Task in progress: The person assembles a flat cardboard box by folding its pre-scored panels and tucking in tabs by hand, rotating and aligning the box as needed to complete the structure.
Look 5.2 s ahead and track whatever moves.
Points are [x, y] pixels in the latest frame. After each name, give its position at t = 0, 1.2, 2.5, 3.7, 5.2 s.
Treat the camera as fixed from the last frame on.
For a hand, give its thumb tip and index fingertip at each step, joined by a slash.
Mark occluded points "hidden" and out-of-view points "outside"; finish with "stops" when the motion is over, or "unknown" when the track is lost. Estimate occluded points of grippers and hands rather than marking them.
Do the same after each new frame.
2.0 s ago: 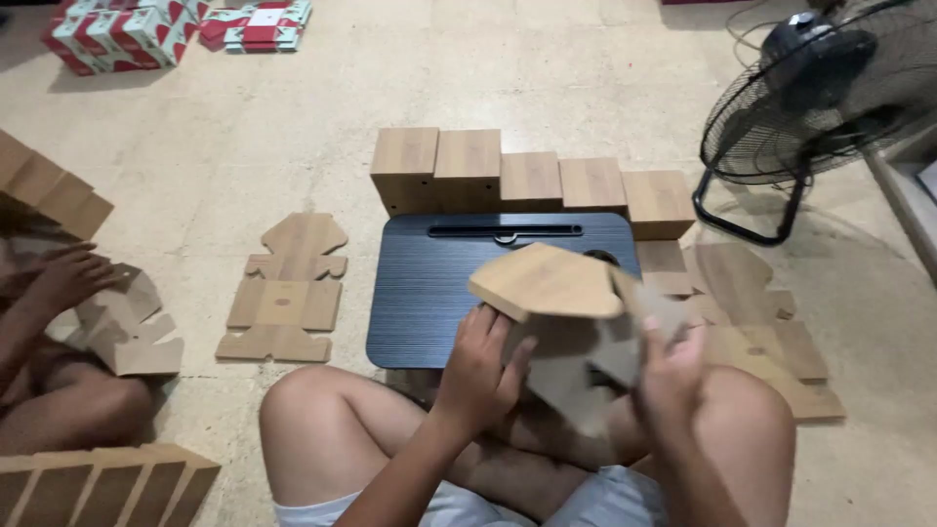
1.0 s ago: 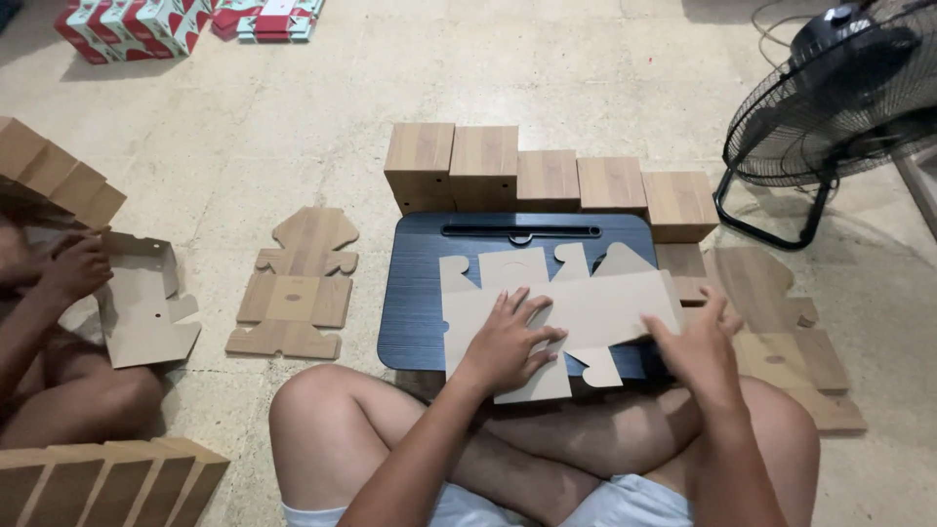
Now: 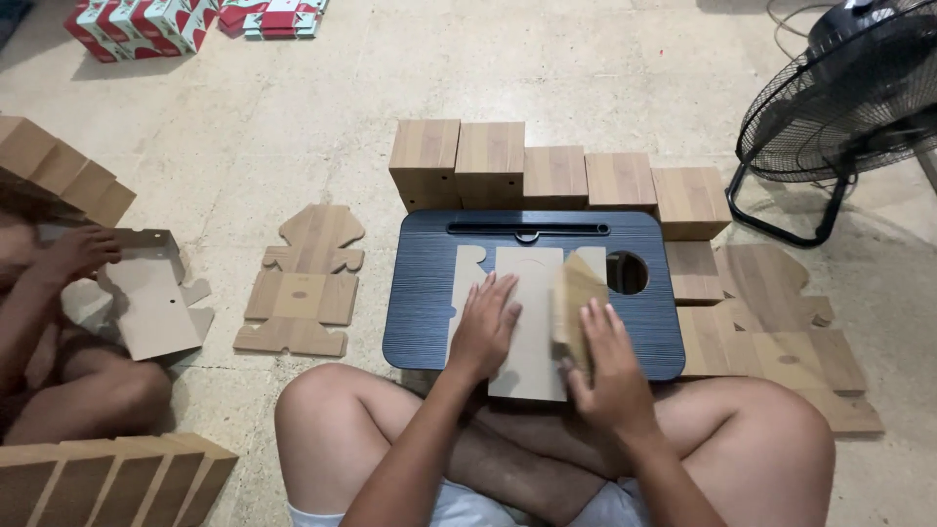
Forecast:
left hand: [517, 302]/[517, 277] [550, 336]/[542, 294] [551, 336]/[544, 295] [484, 336]/[473, 298] [536, 326]/[526, 284]
right hand: [568, 361]/[585, 307] [556, 356]/[578, 314] [552, 319]/[579, 281] [550, 379]/[580, 318] [529, 373]/[530, 336]

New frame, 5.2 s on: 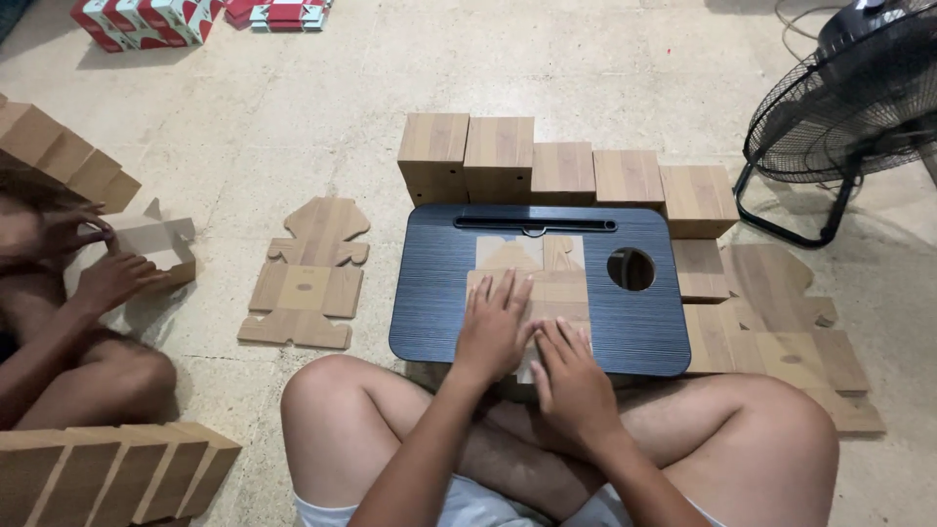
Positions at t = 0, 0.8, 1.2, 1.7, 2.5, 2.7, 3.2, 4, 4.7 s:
wood-grain cardboard box blank: [533, 305] [533, 308] [531, 309] [534, 312] [530, 312] [530, 313] [531, 312] [542, 316] [561, 323]
left hand: [541, 319]/[532, 278] [559, 336]/[552, 293] [558, 329]/[550, 290] [560, 335]/[552, 296] [558, 335]/[549, 290] [560, 335]/[552, 296] [560, 333]/[550, 293] [541, 333]/[508, 292] [559, 354]/[559, 319]
right hand: [534, 366]/[536, 330] [555, 295]/[570, 264] [565, 366]/[580, 331] [562, 308]/[579, 276] [563, 377]/[581, 337] [560, 347]/[578, 317] [560, 344]/[578, 308] [577, 334]/[596, 304] [617, 340]/[640, 294]

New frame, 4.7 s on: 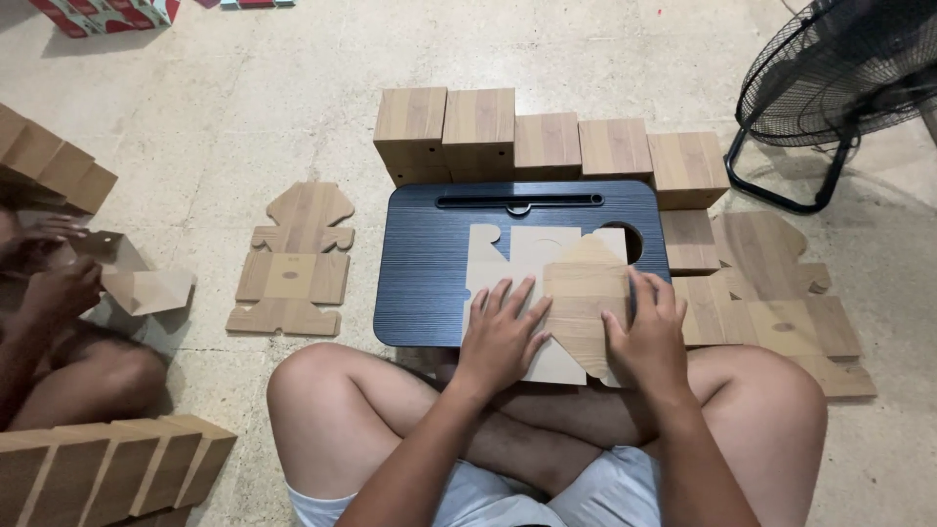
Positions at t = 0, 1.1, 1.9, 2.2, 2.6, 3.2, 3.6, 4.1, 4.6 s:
left hand: [549, 334]/[549, 298] [482, 284]/[489, 261] [564, 371]/[524, 314] [576, 356]/[520, 301] [567, 333]/[513, 280] [558, 324]/[515, 285] [576, 368]/[517, 305] [555, 346]/[508, 296] [547, 326]/[518, 285]
right hand: [608, 318]/[631, 271] [566, 320]/[562, 293] [541, 324]/[537, 280] [540, 324]/[537, 286] [539, 323]/[536, 285] [538, 323]/[535, 287] [539, 323]/[537, 284] [554, 317]/[561, 266] [551, 342]/[551, 285]

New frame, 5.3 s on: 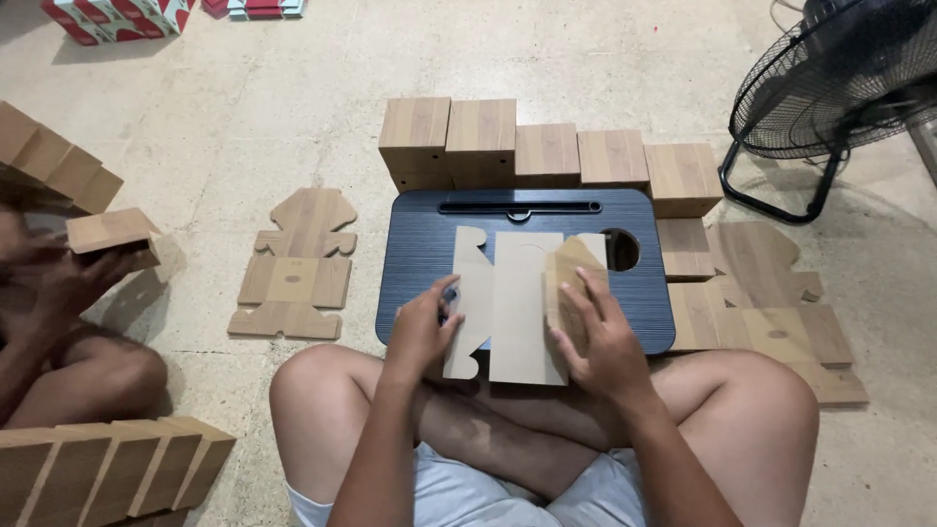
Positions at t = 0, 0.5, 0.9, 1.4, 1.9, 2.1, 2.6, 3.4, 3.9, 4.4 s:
left hand: [460, 318]/[456, 275] [454, 322]/[447, 294] [568, 361]/[572, 316] [562, 354]/[564, 316] [574, 339]/[559, 321] [576, 329]/[559, 320] [574, 330]/[559, 318] [573, 318]/[558, 308] [573, 324]/[560, 314] [574, 331]/[558, 322]
right hand: [556, 331]/[561, 287] [652, 320]/[659, 288] [629, 325]/[646, 296] [643, 383]/[610, 333] [605, 337]/[606, 324] [604, 330]/[611, 302] [625, 333]/[660, 276] [607, 315]/[635, 271] [602, 324]/[640, 280] [603, 330]/[654, 273]

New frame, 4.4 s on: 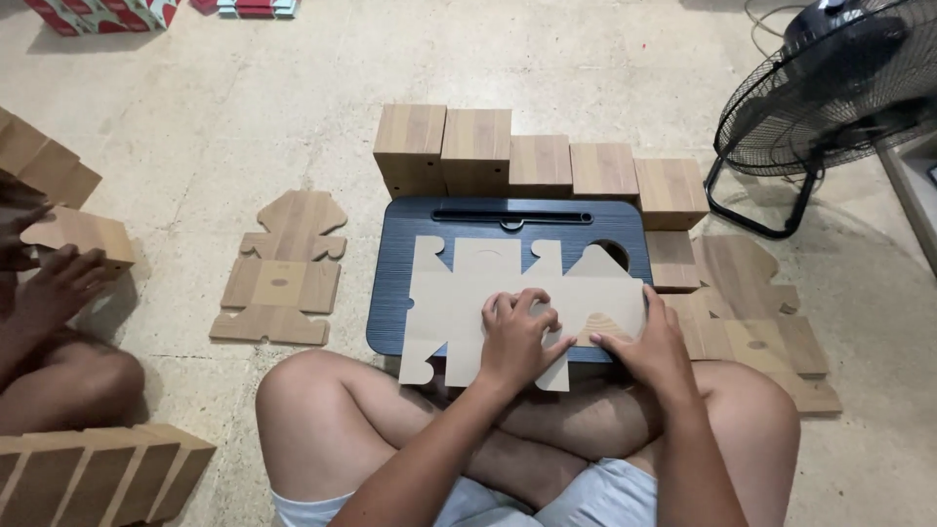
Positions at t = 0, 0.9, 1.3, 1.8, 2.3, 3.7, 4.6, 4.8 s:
left hand: [568, 339]/[552, 330] [511, 343]/[520, 316] [516, 339]/[519, 323] [528, 339]/[521, 320] [529, 341]/[522, 320] [457, 297]/[470, 287] [475, 335]/[472, 294] [474, 334]/[473, 292]
right hand: [596, 338]/[645, 283] [602, 366]/[581, 350] [572, 370]/[557, 340] [550, 343]/[571, 302] [549, 347]/[570, 300] [500, 341]/[525, 295] stops

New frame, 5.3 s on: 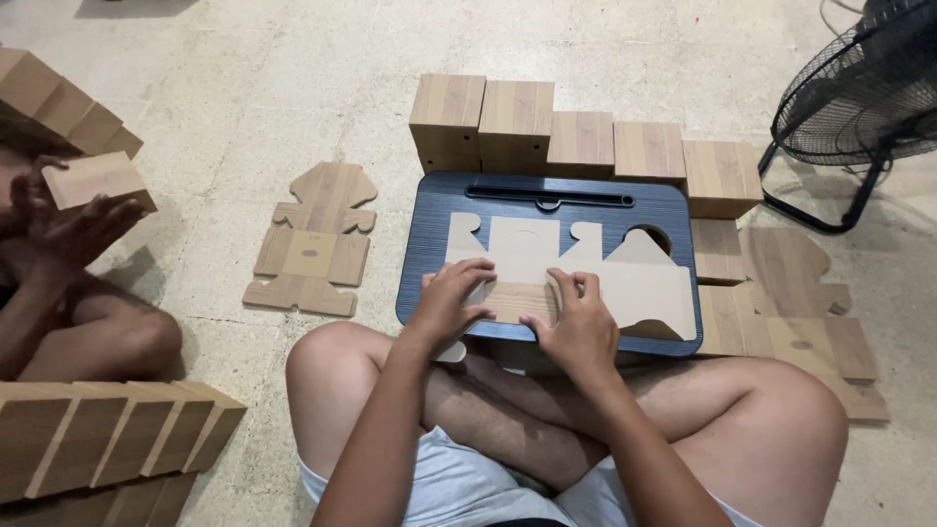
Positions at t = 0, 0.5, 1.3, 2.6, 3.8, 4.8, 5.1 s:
wood-grain cardboard box blank: [562, 290] [564, 286] [561, 281] [560, 282] [581, 308] [564, 309] [555, 317]
left hand: [496, 315]/[497, 275] [447, 282]/[456, 261] [453, 300]/[452, 256] [444, 310]/[452, 261] [486, 299]/[507, 311] [551, 353]/[557, 332] [555, 351]/[549, 328]
right hand: [526, 326]/[550, 273] [500, 360]/[499, 357] [462, 314]/[479, 275] [470, 313]/[479, 271] [662, 342]/[638, 347] [636, 265]/[608, 283] [697, 284]/[659, 272]

